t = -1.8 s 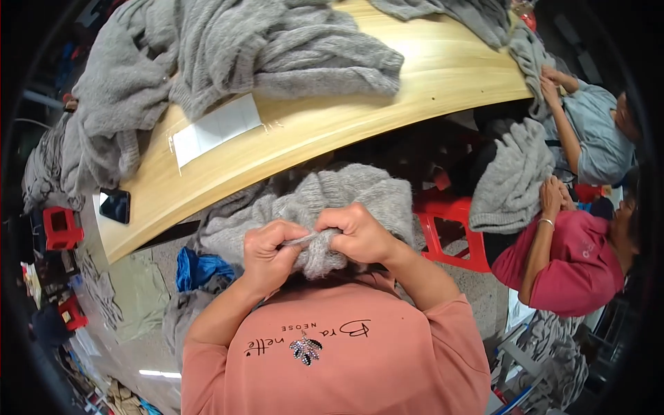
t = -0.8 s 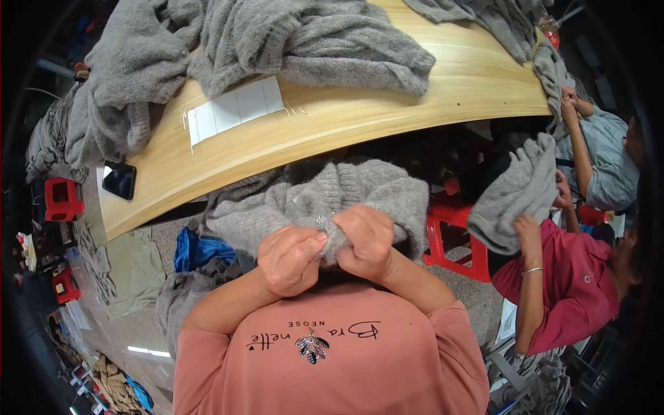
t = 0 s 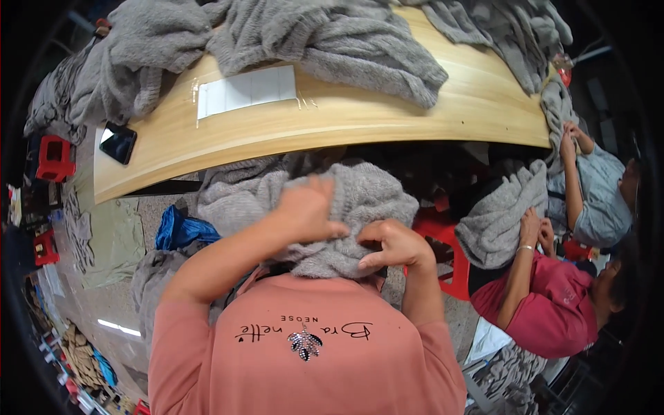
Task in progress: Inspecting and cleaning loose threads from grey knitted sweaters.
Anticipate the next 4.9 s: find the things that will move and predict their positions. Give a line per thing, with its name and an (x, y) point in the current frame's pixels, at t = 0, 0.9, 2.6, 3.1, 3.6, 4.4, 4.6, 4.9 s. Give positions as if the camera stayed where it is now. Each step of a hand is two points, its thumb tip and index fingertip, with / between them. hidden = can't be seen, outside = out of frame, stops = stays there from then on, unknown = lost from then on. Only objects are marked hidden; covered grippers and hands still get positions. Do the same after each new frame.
grey knitted sweater: (330, 218) outside hidden hidden hidden hidden hidden hidden
grey knitted sweater: (259, 33) hidden outside (320, 214) (285, 252) stops
grey knitted sweater: (368, 57) (368, 57) (368, 57) (368, 57) (348, 16) (353, 148) (335, 135) (268, 145)
left hand: (329, 210)/(327, 190) outside unknown
right hand: (367, 271)/(363, 245) (328, 197)/(325, 188) (305, 321)/(276, 303) (385, 307)/(374, 289) (412, 108)/(425, 87) (334, 162)/(333, 145) (379, 153)/(382, 135) (367, 238)/(358, 215)

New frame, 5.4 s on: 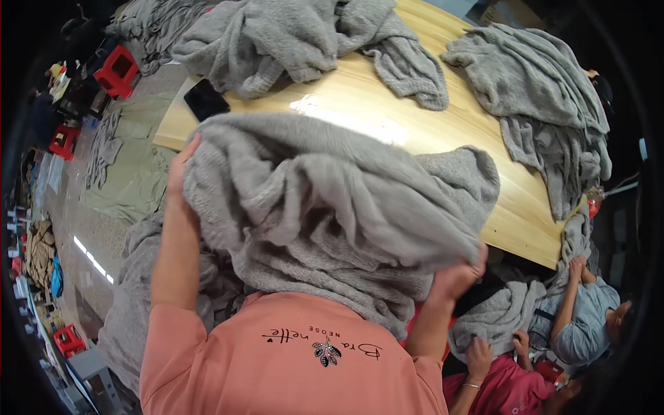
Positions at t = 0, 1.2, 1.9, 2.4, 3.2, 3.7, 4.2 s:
grey knitted sweater: (332, 192) (410, 236) (356, 257) (348, 247) (410, 283) (424, 288) (420, 281)
left hand: (199, 138)/(222, 134) (356, 361)/(346, 330) (292, 275)/(286, 270) (280, 250)/(279, 238) (358, 256)/(352, 256) (349, 270)/(346, 258) (312, 227)/(302, 213)
right hand: (457, 247)/(464, 234) (385, 301)/(389, 273) (410, 337)/(418, 320) (406, 264)/(407, 256) (376, 253)/(379, 240) (373, 252)/(383, 241) (367, 259)/(389, 240)

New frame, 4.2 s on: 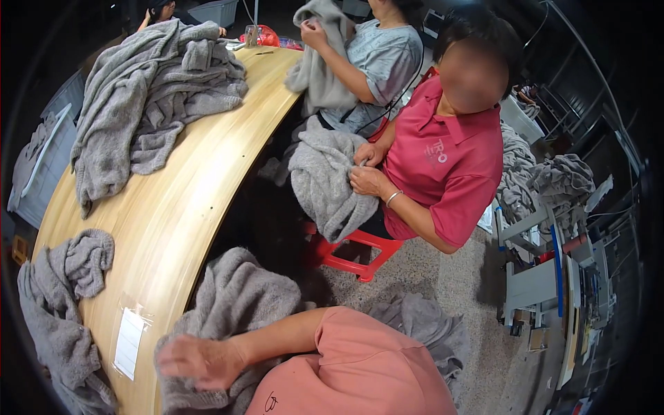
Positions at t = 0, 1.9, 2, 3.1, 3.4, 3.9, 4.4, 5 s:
grey knitted sweater: (230, 322) (229, 341) (229, 342) (228, 342) (227, 339) (228, 331) (224, 333) (193, 357)
left hand: outside outside outside outside outside outside (148, 414)/(143, 409) (197, 384)/(197, 380)
right hand: (196, 379)/(170, 371) (201, 313)/(197, 310) (202, 312)/(197, 309) (201, 313)/(197, 309) (203, 313)/(199, 309) (202, 315)/(197, 308) (219, 335)/(206, 320) (209, 391)/(199, 390)

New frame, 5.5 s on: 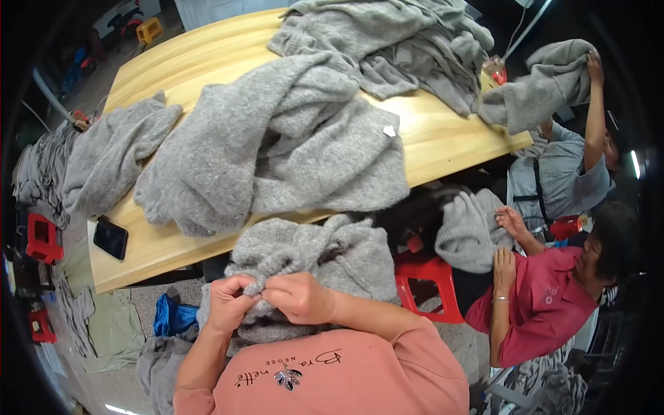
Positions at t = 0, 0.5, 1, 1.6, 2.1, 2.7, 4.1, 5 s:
grey knitted sweater: (306, 270) (316, 269) (292, 274) (283, 280) (292, 272) (296, 277) (280, 277) (278, 276)
left hand: (261, 297)/(257, 292) (245, 290)/(249, 288) (251, 287)/(257, 280) (251, 292)/(254, 287) (260, 291)/(260, 293) (239, 288)/(244, 287) (245, 265)/(253, 265) (274, 295)/(277, 290)
right hand: (273, 297)/(277, 298) (270, 289)/(266, 281) (277, 274)/(268, 268) (304, 257)/(295, 249) (273, 283)/(266, 280) (304, 284)/(311, 273) (302, 322)/(289, 316) (287, 300)/(283, 294)

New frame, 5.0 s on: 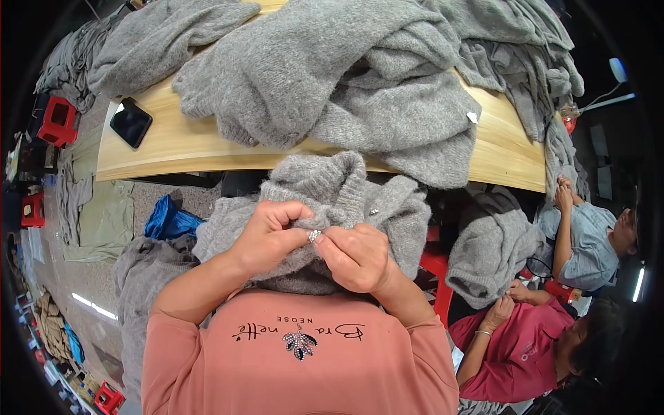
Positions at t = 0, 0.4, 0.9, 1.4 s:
left hand: (309, 236)/(316, 232) (305, 219)/(310, 218) (303, 222)/(299, 218) (298, 210)/(299, 206)
right hand: (325, 247)/(325, 239) (325, 240)/(320, 236) (318, 224)/(316, 221) (326, 216)/(315, 205)

